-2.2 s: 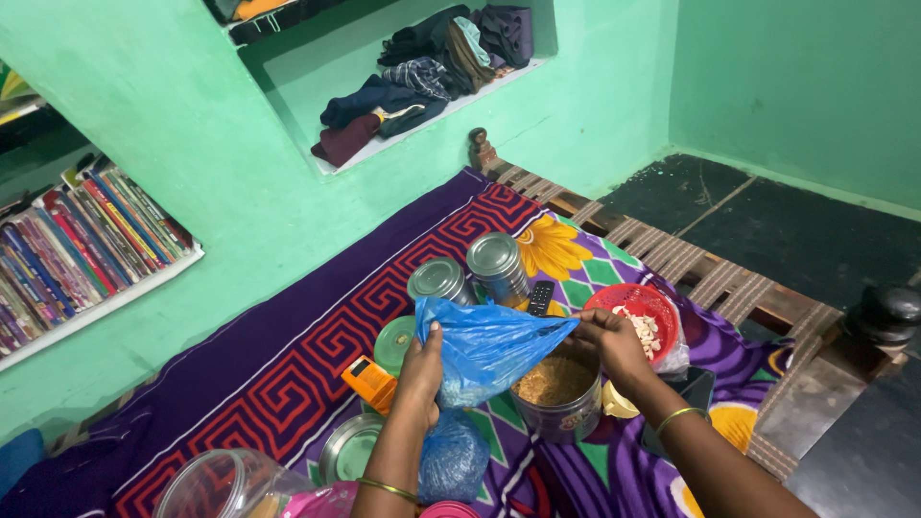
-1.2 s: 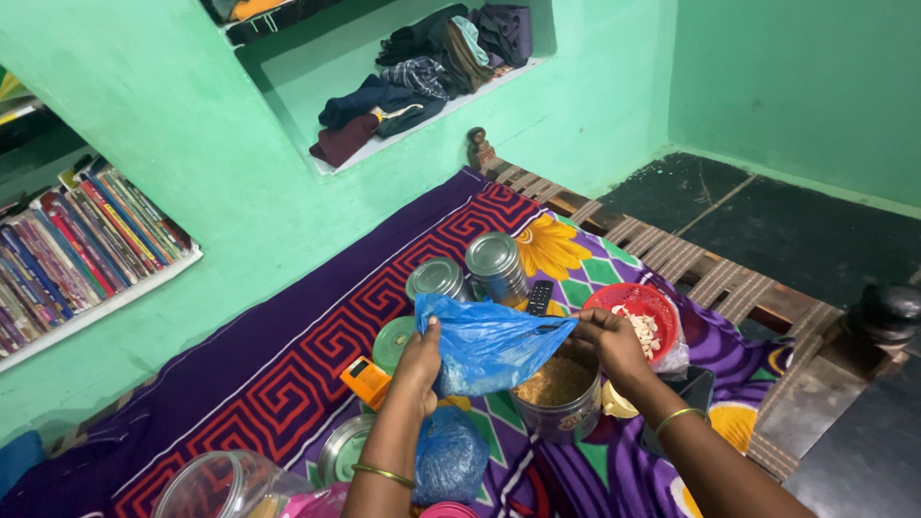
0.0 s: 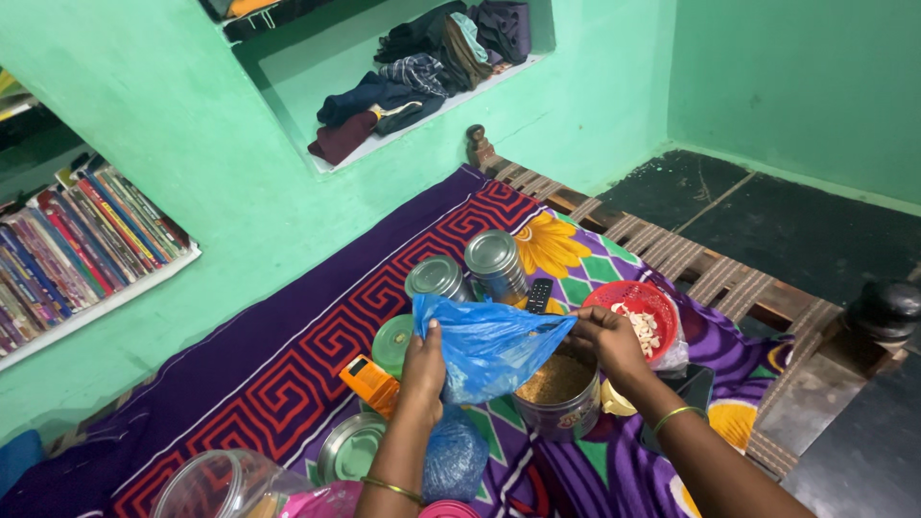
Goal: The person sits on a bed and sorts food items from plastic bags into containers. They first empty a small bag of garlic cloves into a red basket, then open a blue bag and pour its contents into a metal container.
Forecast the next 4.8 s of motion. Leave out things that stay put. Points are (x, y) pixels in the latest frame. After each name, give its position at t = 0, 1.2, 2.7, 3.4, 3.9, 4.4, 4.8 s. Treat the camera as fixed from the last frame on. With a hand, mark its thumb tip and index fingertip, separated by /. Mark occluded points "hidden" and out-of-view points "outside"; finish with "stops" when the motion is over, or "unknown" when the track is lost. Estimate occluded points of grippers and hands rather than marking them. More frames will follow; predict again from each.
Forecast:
blue plastic bag: (484, 345) (490, 336) (507, 343) (505, 342) (518, 348) (532, 352) (540, 339)
left hand: (431, 322)/(431, 328) (441, 300)/(439, 305) (476, 300)/(470, 303) (481, 299)/(472, 295) (503, 308)/(495, 301) (530, 319)/(518, 304) (511, 331)/(496, 307)
right hand: (574, 323)/(568, 320) (569, 321)/(562, 322) (560, 345)/(556, 333) (558, 363)/(552, 348) (559, 327)/(554, 318) (535, 304)/(536, 294) (568, 279)/(568, 274)

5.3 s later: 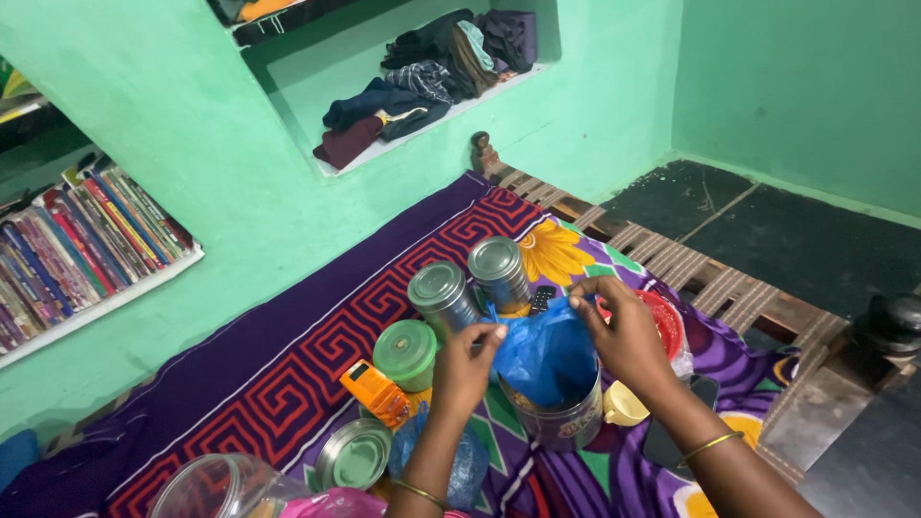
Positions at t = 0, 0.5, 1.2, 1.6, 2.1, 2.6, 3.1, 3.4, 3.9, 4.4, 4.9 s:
blue plastic bag: (547, 353) (546, 348) (542, 340) (538, 343) (534, 330) (520, 314) (534, 309) (535, 315) (516, 336) (544, 368) (538, 423)
left hand: (505, 333)/(500, 329) (508, 341)/(498, 327) (511, 351)/(456, 303) (507, 360)/(492, 341) (536, 371)/(506, 346) (498, 361)/(501, 349) (501, 363)/(500, 351) (561, 386)/(525, 354) (523, 412)/(487, 389) (498, 452)/(480, 426) (490, 465)/(469, 446)
right hand: (571, 303)/(576, 295) (575, 306)/(579, 299) (592, 309)/(581, 293) (570, 328)/(587, 277) (570, 327)/(575, 299) (559, 358)/(571, 332) (583, 334)/(582, 335) (580, 343)/(576, 346) (553, 347)/(568, 329) (527, 440)/(533, 423) (572, 460)/(578, 440)

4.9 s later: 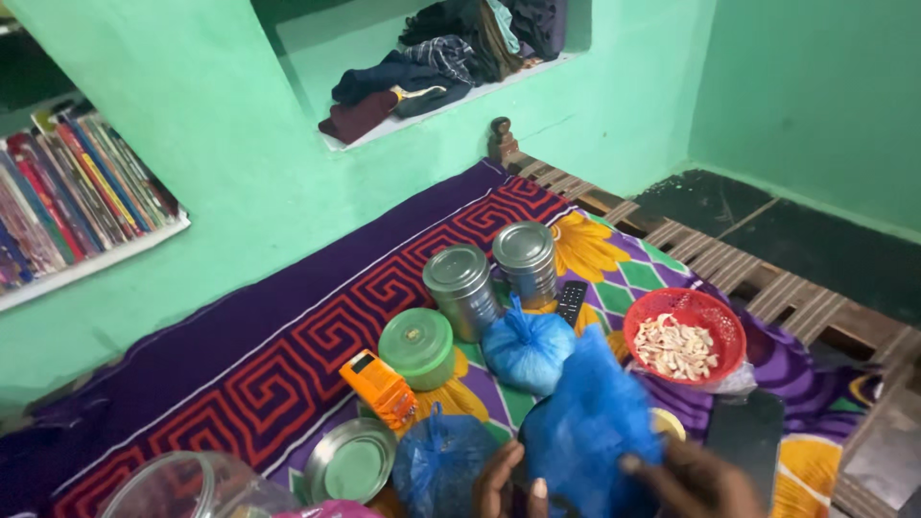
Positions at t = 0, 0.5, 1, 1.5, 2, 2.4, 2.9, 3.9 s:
blue plastic bag: (593, 427) (620, 409) (594, 402) (590, 410) (564, 410) (565, 417) (576, 404) (607, 384)
left hand: (539, 475)/(513, 450) (625, 495)/(571, 452) (630, 511)/(583, 446) (590, 494)/(563, 452) (587, 503)/(568, 481) (595, 489)/(575, 469) (604, 487)/(585, 475) (579, 484)/(569, 448)
right hand: (638, 476)/(643, 451) (663, 458)/(656, 432) (654, 479)/(644, 445) (675, 477)/(697, 438) (600, 508)/(602, 453) (601, 509)/(595, 480) (631, 479)/(630, 465) (670, 470)/(685, 434)

